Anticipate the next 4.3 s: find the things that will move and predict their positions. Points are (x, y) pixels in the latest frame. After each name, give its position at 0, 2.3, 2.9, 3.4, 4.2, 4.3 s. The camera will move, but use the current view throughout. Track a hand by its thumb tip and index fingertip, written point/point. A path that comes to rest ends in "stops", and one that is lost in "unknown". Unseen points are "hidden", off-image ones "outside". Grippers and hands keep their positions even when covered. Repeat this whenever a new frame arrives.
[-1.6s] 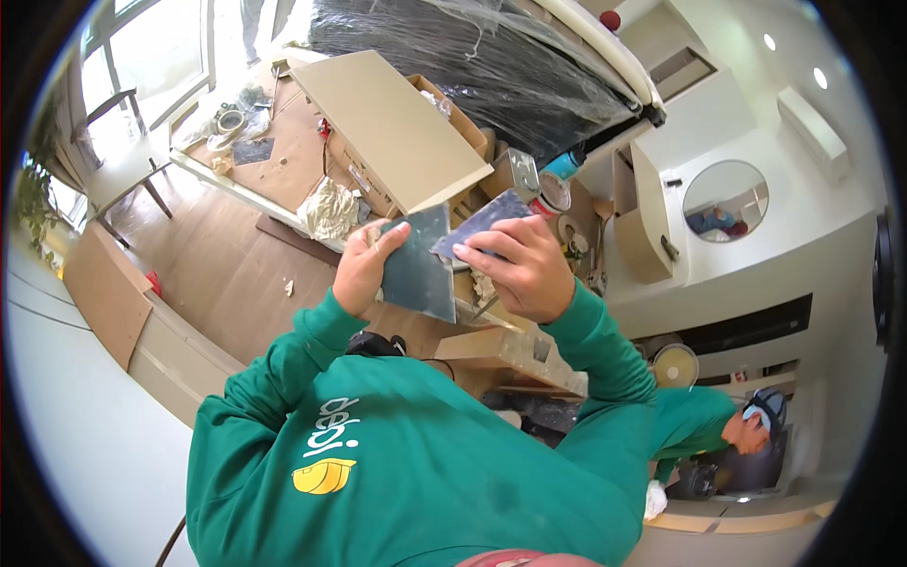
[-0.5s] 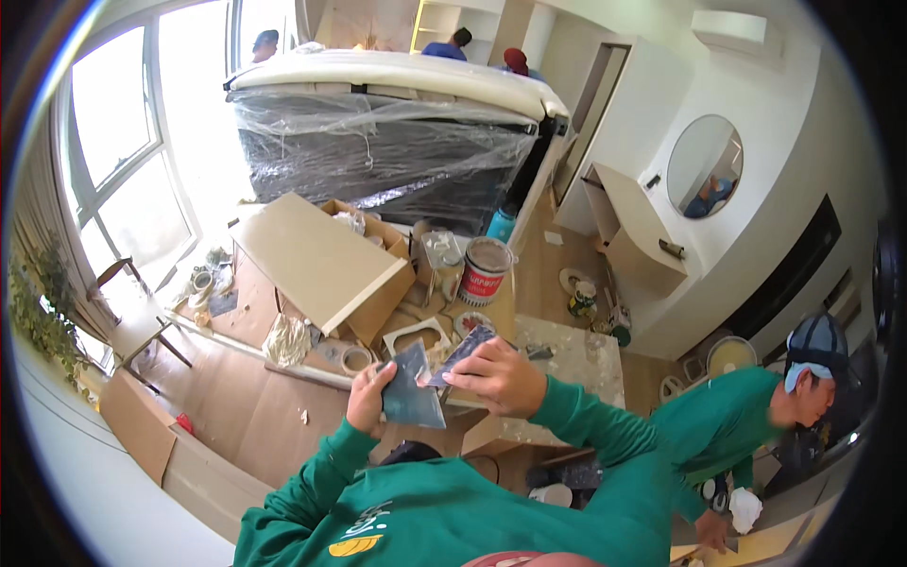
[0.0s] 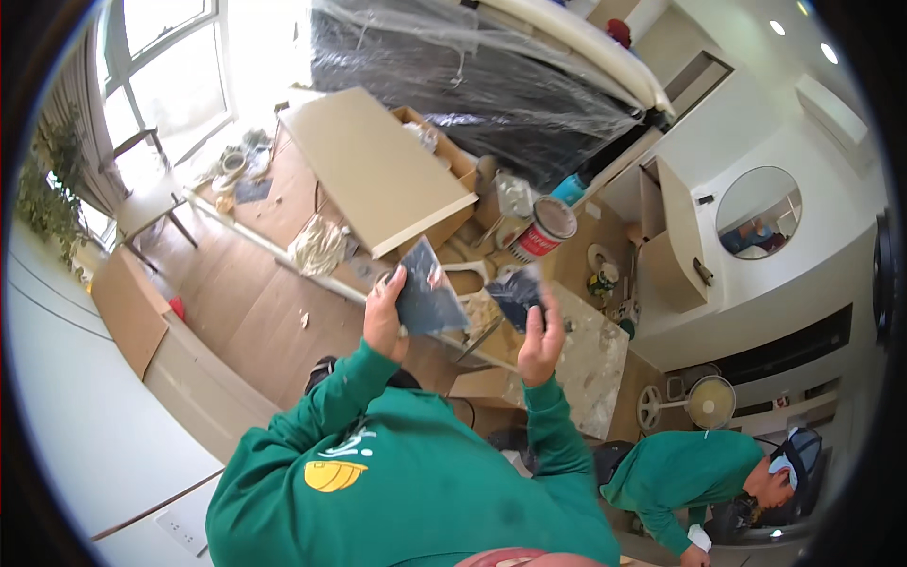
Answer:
steel putty scraper blade: (427, 293) (324, 225) (331, 238) (347, 252) (460, 309) (507, 338)
steel putty scraper blade: (517, 296) (310, 267) (388, 226) (407, 235) (553, 312) (587, 356)
left hand: (403, 271)/(418, 271) (319, 196)/(344, 206) (323, 211)/(337, 214) (343, 206)/(363, 215) (467, 267)/(474, 284) (512, 293)/(518, 304)
right hand: (526, 312)/(532, 286) (302, 309)/(267, 302) (391, 272)/(354, 245) (414, 286)/(369, 251) (543, 375)/(506, 345) (566, 405)/(545, 382)

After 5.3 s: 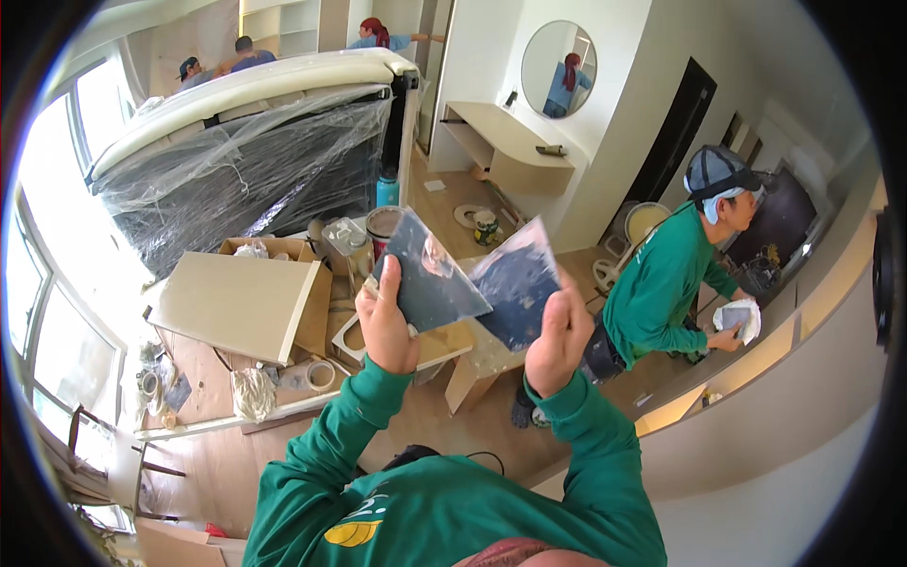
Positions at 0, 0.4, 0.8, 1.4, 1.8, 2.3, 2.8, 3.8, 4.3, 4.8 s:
steel putty scraper blade: (428, 278) (430, 281) (407, 266) (407, 262) (454, 290) (431, 299) (423, 304) (424, 314) (419, 309) (427, 317)
steel putty scraper blade: (516, 286) (478, 336) (507, 277) (532, 295) (515, 282) (500, 342) (506, 255) (490, 278) (488, 274) (501, 252)
left hand: (393, 263)/(405, 258) (397, 257)/(412, 259) (365, 245)/(386, 248) (362, 249)/(385, 256) (434, 281)/(431, 296) (399, 259)/(428, 266) (405, 270)/(423, 268) (409, 280)/(423, 282) (406, 276)/(416, 276) (407, 280)/(424, 282)
right hand: (552, 292)/(541, 261) (489, 316)/(483, 286) (531, 281)/(523, 251) (560, 276)/(545, 261) (542, 264)/(540, 250) (505, 376)/(508, 366) (527, 285)/(491, 279) (522, 308)/(474, 296) (510, 308)/(469, 293) (521, 291)/(478, 280)

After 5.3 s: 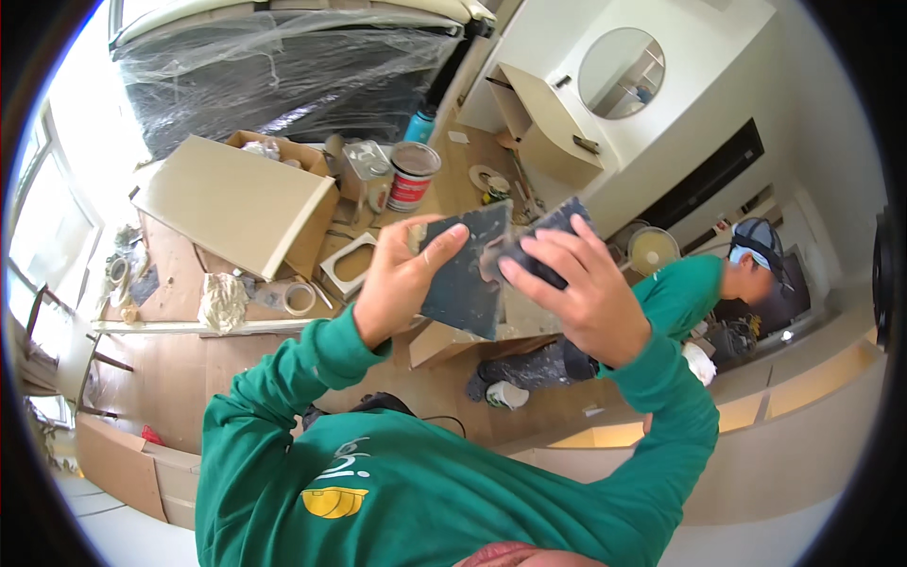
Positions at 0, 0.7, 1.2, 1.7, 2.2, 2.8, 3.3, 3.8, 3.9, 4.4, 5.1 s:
steel putty scraper blade: (463, 272) (452, 236) (471, 246) (456, 230) (459, 280) (361, 250) (310, 294) (342, 319) (332, 314) (333, 316) (321, 322)
steel putty scraper blade: (541, 244) (567, 251) (510, 309) (574, 271) (508, 251) (402, 243) (441, 251) (422, 245) (422, 240) (420, 242) (439, 239)
left hand: (460, 227)/(466, 235) (420, 207)/(439, 206) (443, 211)/(454, 213) (412, 213)/(428, 211) (445, 248)/(434, 252) (353, 219)/(370, 225) (295, 273)/(307, 277) (319, 304)/(329, 305) (310, 300)/(320, 300) (310, 305)/(318, 304) (295, 312)/(306, 308)
right hand: (554, 291)/(519, 261) (565, 277)/(581, 235) (514, 298)/(511, 251) (598, 271)/(592, 247) (543, 248)/(537, 229) (403, 273)/(386, 259) (451, 258)/(436, 247) (434, 245)/(422, 237) (434, 243)/(422, 235) (433, 245)/(420, 237) (445, 241)/(436, 240)

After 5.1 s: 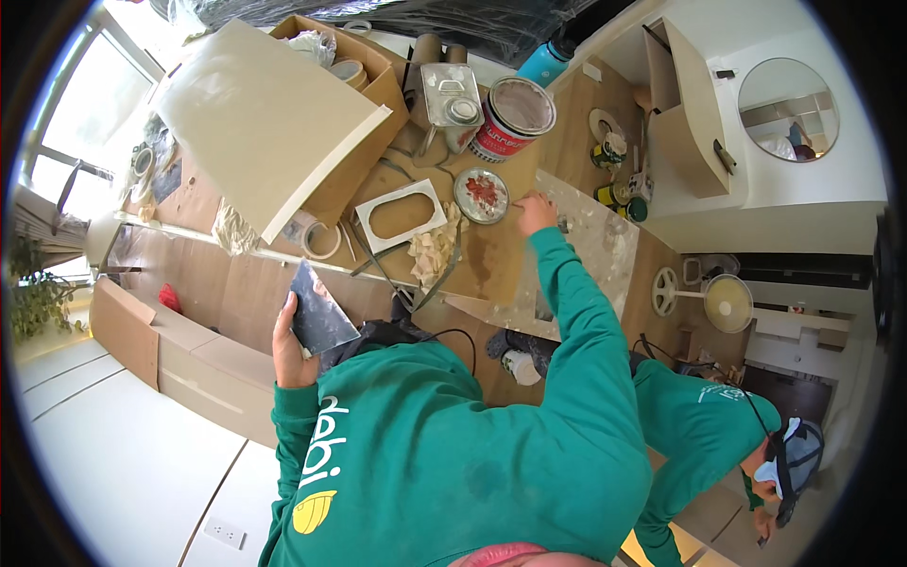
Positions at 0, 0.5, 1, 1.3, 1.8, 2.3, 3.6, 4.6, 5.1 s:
steel putty scraper blade: (319, 312) (316, 270) (204, 286) (181, 300) (184, 329) (277, 342) (185, 246) (140, 236) (131, 231)
steel putty scraper blade: (519, 206) (404, 221) (230, 256) (194, 271) (265, 303) (389, 314) (238, 315) (145, 313) (192, 279)
left hand: (290, 296)/(306, 288) (289, 243)/(307, 240) (188, 255)/(209, 258) (164, 262)/(186, 267) (161, 282)/(187, 288) (234, 300)/(262, 295) (162, 218)/(184, 214) (123, 200)/(145, 197) (114, 211)/(133, 228)
right hand: (524, 212)/(515, 205) (444, 248)/(401, 232) (251, 302)/(224, 279) (214, 327)/(188, 300) (292, 344)/(258, 311) (400, 352)/(405, 316) (237, 341)/(263, 311) (135, 310)/(160, 280) (185, 296)/(217, 274)

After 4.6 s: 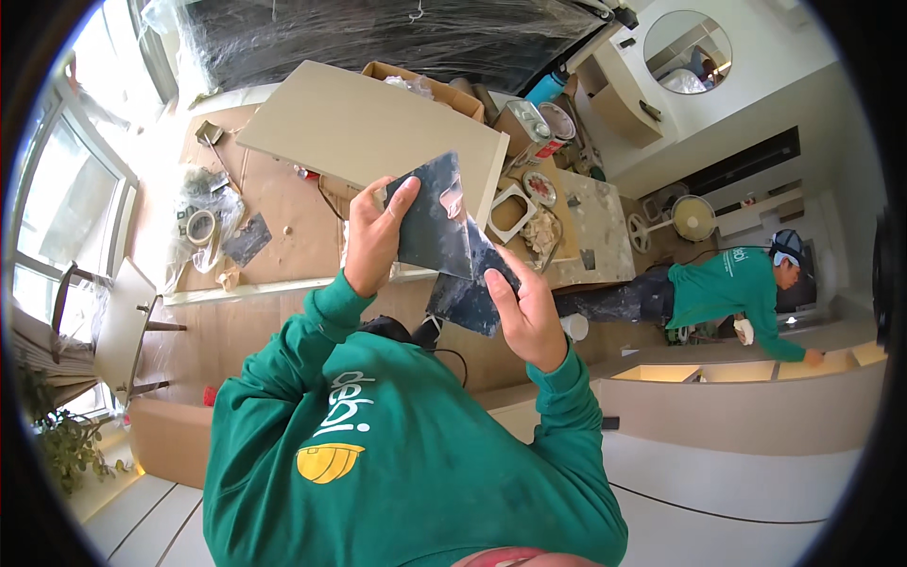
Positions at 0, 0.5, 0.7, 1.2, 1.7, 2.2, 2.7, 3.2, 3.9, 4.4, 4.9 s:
steel putty scraper blade: (434, 220) (450, 207) (465, 220) (439, 248) (441, 249) (426, 249) (434, 251) (466, 257) (478, 213) (524, 222) (534, 217)
steel putty scraper blade: (475, 286) (521, 237) (523, 237) (591, 227) (492, 236) (531, 196) (541, 207) (549, 228) (601, 249) (565, 284) (582, 289)
left hand: (414, 181)/(416, 186) (417, 188)/(418, 215) (444, 207)/(433, 229) (414, 209)/(424, 226) (431, 209)/(448, 215) (421, 213)/(435, 211) (428, 211)/(441, 206) (458, 209)/(469, 201) (446, 182)/(459, 178) (503, 180)/(509, 172) (511, 176)/(517, 173)
right hand: (490, 274)/(487, 249) (553, 234)/(553, 221) (551, 227)/(552, 215) (596, 243)/(602, 220) (504, 277)/(477, 270) (539, 250)/(500, 231) (554, 263)/(514, 240) (557, 287)/(519, 262) (613, 272)/(622, 232) (578, 282)/(585, 239) (606, 280)/(608, 247)

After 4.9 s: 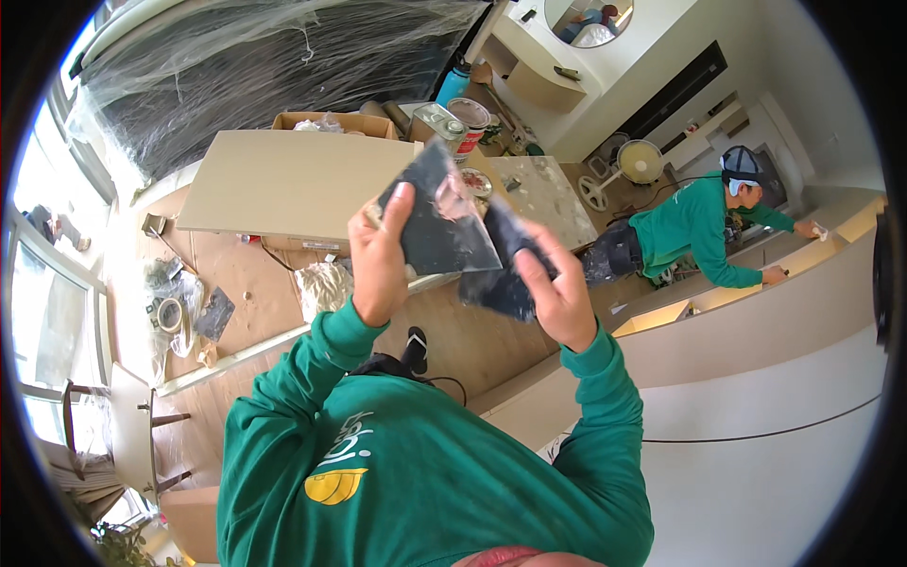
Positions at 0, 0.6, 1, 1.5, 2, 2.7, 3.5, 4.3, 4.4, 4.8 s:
steel putty scraper blade: (439, 217) (413, 221) (404, 220) (424, 231) (345, 192) (408, 257) (380, 276) (380, 271) (378, 277) (391, 282)
steel putty scraper blade: (507, 269) (494, 248) (456, 289) (447, 249) (439, 215) (451, 216) (426, 319) (444, 212) (439, 225) (464, 216)
left hand: (403, 186)/(412, 181) (379, 201)/(379, 196) (369, 194)/(372, 184) (375, 203)/(380, 193) (298, 198)/(324, 201) (388, 243)/(384, 261) (370, 242)/(390, 244) (364, 233)/(376, 222) (365, 235)/(378, 229) (371, 239)/(389, 240)
right hand: (527, 253)/(522, 221) (501, 272)/(512, 222) (470, 271)/(467, 235) (438, 193)/(422, 196) (452, 212)/(480, 192) (465, 215)/(493, 198) (426, 351)/(413, 366) (473, 253)/(429, 248) (474, 254)/(429, 247) (493, 252)/(447, 245)

